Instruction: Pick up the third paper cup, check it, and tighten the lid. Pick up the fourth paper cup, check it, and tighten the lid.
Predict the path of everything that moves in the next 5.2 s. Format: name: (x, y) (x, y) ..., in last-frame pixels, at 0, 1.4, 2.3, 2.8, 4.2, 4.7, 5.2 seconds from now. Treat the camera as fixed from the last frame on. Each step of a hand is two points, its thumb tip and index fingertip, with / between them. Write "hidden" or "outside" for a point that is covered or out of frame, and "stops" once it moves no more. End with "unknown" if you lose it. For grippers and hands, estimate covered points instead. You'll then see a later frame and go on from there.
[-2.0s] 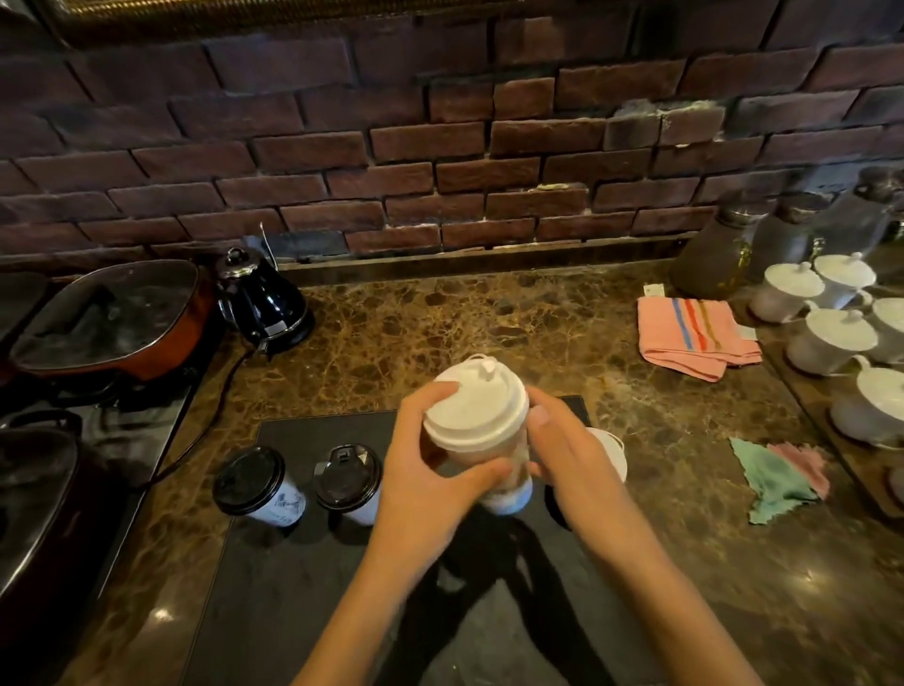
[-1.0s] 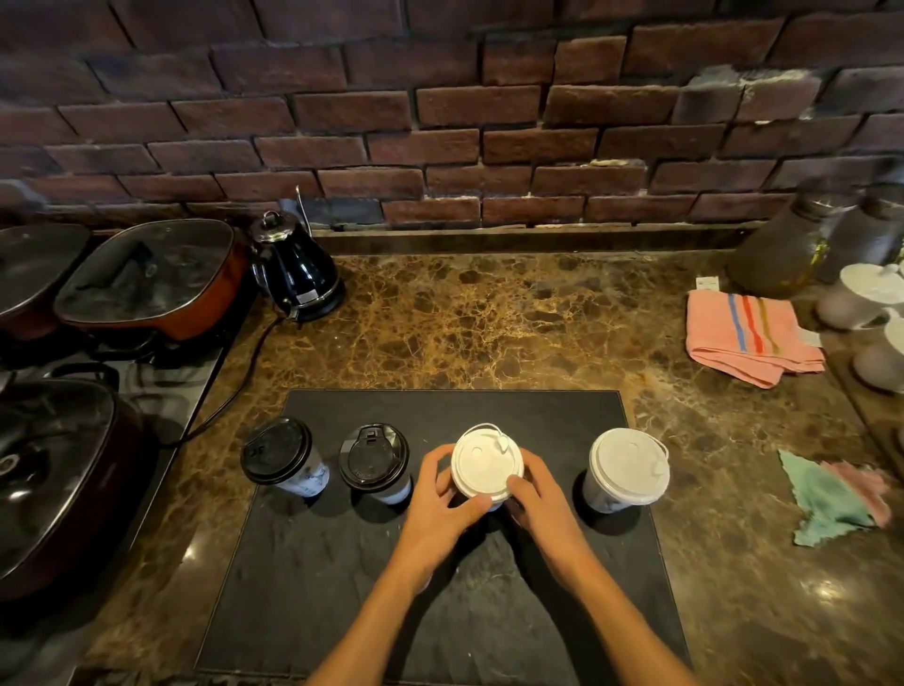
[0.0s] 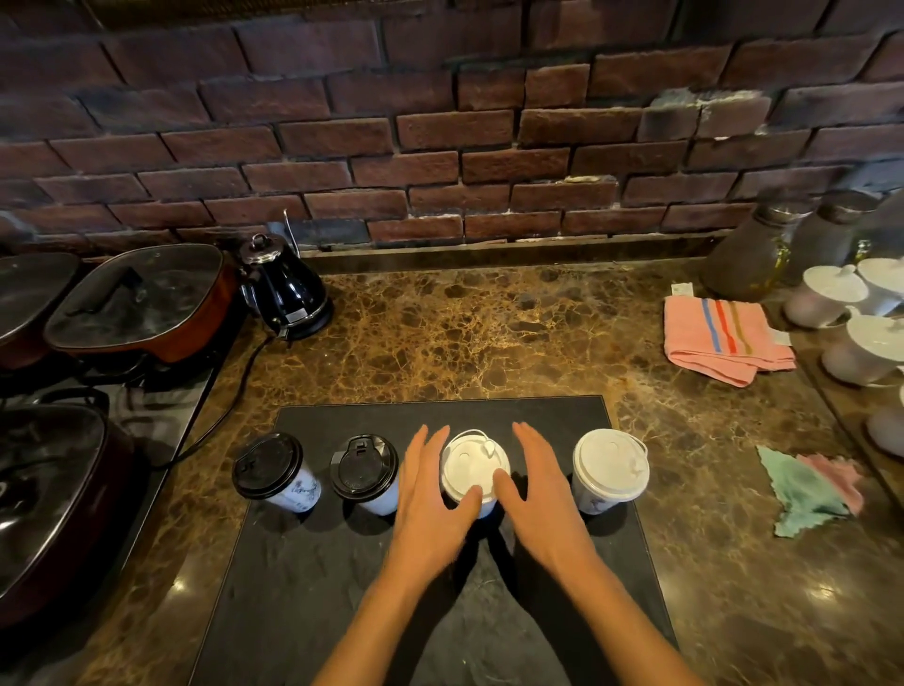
tall illustrated paper cup with white lid: (607, 471) (607, 471) (618, 461) (731, 483) (899, 499) (821, 445) (785, 419)
left hand: (478, 485)/(448, 426) (652, 485)/(638, 413) (638, 459)/(640, 404) (738, 421)/(740, 382) (872, 425)/(840, 352) (782, 377)/(781, 346) (803, 382)/(776, 314)
right hand: (498, 470)/(515, 421) (626, 524)/(659, 463) (605, 508)/(624, 450) (723, 561)/(775, 432) outside outside (901, 383)/(834, 383)

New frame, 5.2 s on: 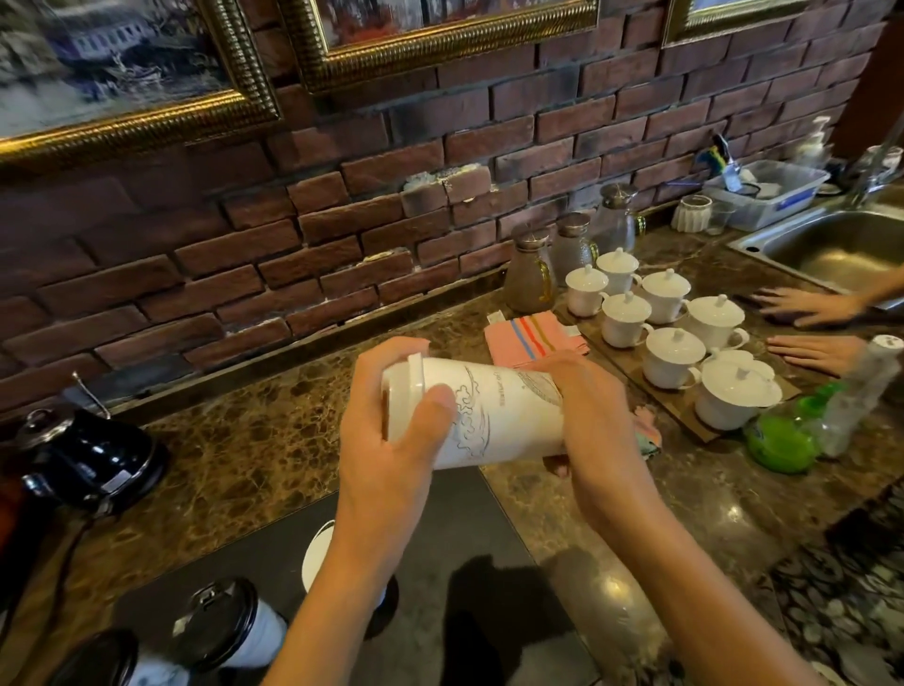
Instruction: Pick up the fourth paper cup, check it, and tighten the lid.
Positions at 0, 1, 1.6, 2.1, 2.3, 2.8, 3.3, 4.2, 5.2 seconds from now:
tall illustrated paper cup with white lid: (487, 413) (485, 439) (487, 428) (464, 435) (468, 430) (460, 433) (451, 435) (445, 440) (448, 461)
left hand: (450, 390)/(433, 344) (448, 419)/(439, 365) (392, 355)/(427, 347) (451, 408)/(428, 350) (469, 404)/(433, 346) (462, 411)/(423, 357) (435, 405)/(420, 353) (428, 424)/(407, 365) (476, 491)/(430, 438)
right hand: (548, 358)/(513, 373) (563, 389)/(521, 400) (488, 501)/(507, 393) (485, 475)/(466, 430) (475, 494)/(490, 402) (463, 458)/(478, 404) (496, 421)/(452, 431) (480, 447)/(457, 432) (465, 445)/(455, 429)

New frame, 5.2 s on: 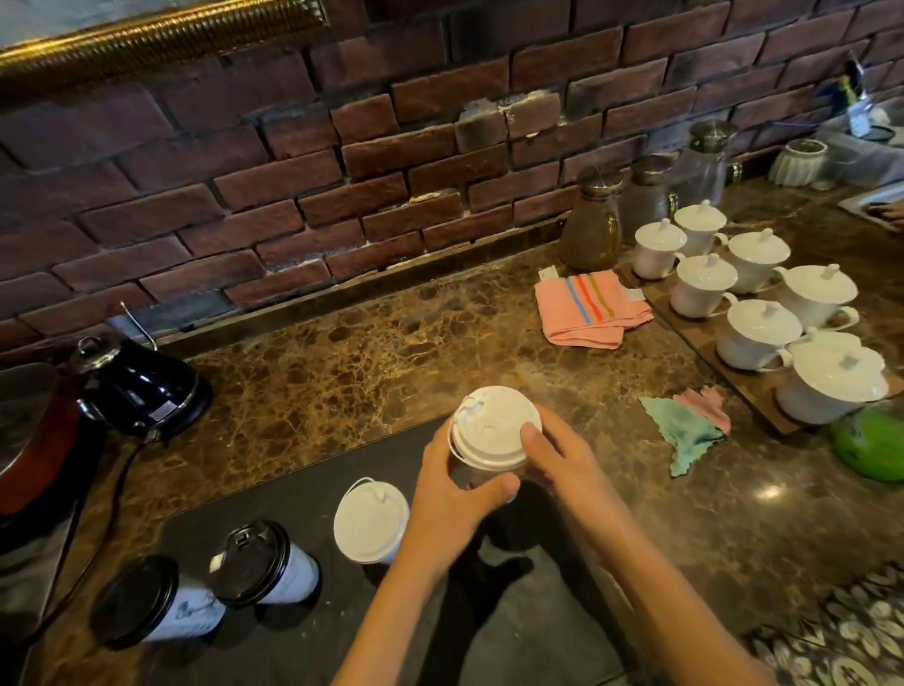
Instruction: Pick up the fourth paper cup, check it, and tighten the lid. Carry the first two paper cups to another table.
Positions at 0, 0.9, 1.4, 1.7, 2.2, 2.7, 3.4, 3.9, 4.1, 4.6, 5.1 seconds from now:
paper cup with black lid: (157, 604) (157, 604) (157, 604) (157, 604) (157, 604) (157, 604) (167, 597) (122, 592) (51, 610) outside hidden
paper cup with black tabbed lid: (264, 566) (264, 566) (264, 566) (264, 566) (264, 566) (264, 566) (259, 565) (236, 559) (193, 554) outside hidden
tall illustrated paper cup with white lid: (494, 434) (487, 484) (490, 482) (490, 482) (490, 482) (490, 482) (490, 482) (490, 482) (490, 482) hidden hidden
left hand: (525, 473)/(475, 406) (496, 505)/(466, 468) (488, 491)/(434, 435) (451, 459)/(392, 391) (179, 519)/(58, 468) (89, 645)/outside (202, 617)/(138, 581) (165, 605)/(97, 577) (103, 625)/(16, 594) outside unknown
right hand: (517, 421)/(504, 399) (511, 475)/(499, 458) (515, 469)/(520, 430) (499, 440)/(516, 379) (281, 460)/(297, 374) (173, 623)/(221, 521) (218, 624)/(299, 525) (210, 612)/(261, 527) (162, 606)/(212, 529) outside unknown

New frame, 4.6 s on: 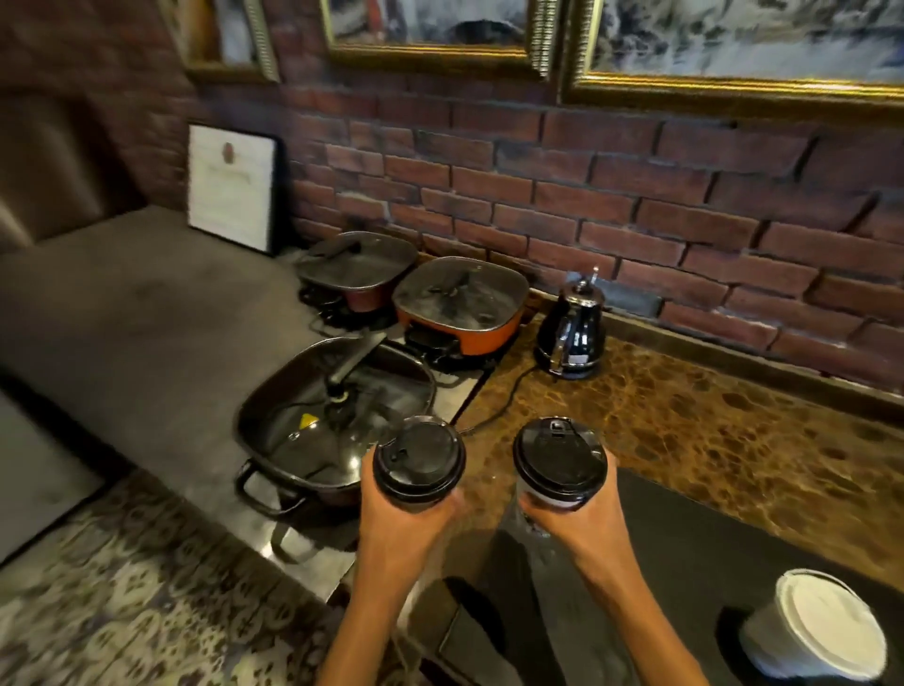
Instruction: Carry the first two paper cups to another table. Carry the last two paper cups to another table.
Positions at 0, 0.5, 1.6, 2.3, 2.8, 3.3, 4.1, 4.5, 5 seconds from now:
paper cup with black lid: (418, 465) outside hidden hidden hidden hidden hidden hidden hidden
paper cup with black tabbed lid: (558, 470) outside hidden hidden hidden hidden hidden hidden hidden
left hand: (466, 500)/(401, 437) outside unknown
right hand: (515, 515)/(566, 441) outside unknown

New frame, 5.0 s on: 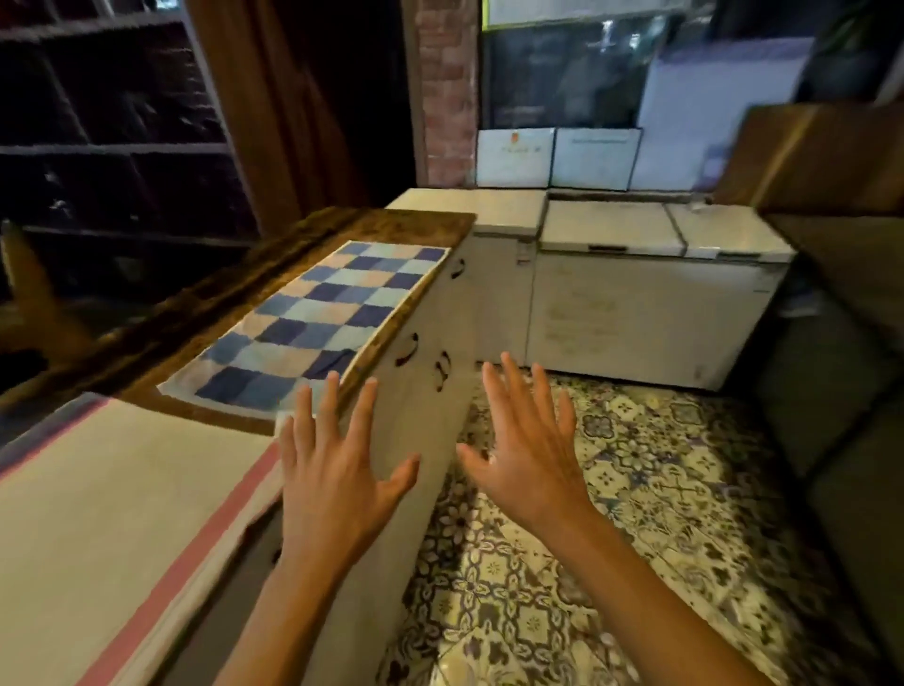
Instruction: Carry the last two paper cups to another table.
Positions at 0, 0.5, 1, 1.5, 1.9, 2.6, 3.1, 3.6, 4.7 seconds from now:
left hand: (420, 452)/(368, 381) outside outside unknown
right hand: (456, 439)/(490, 357) outside unknown

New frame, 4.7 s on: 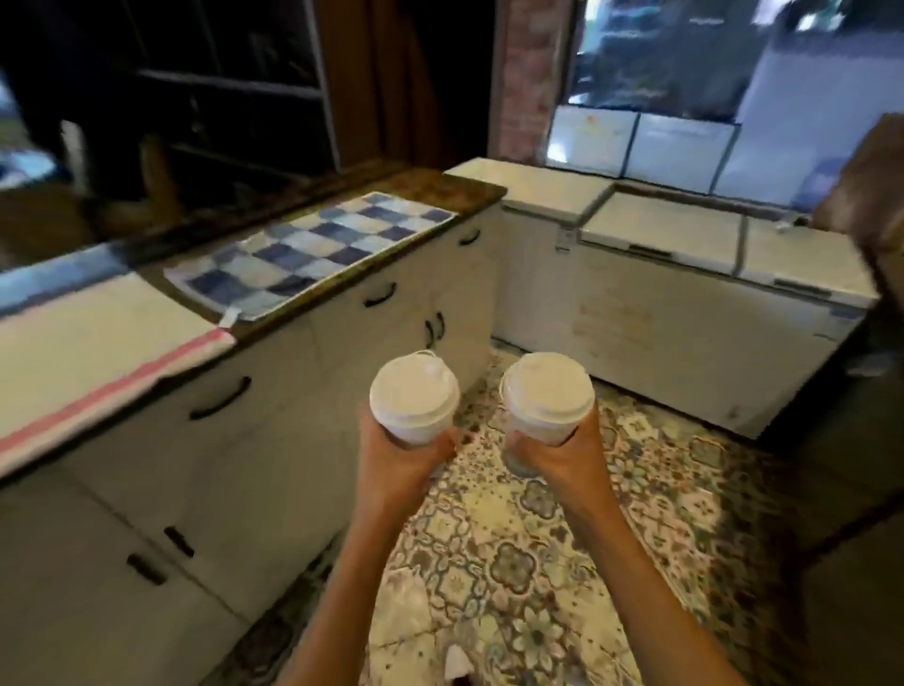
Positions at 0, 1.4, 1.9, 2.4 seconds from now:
paper cup with white lid: (415, 402) hidden hidden outside
tall illustrated paper cup with white lid: (545, 403) (49, 263) (24, 248) (43, 263)
right hand: (503, 437)/(554, 378) (40, 292)/(38, 328) (27, 274)/outside (19, 282)/(62, 260)

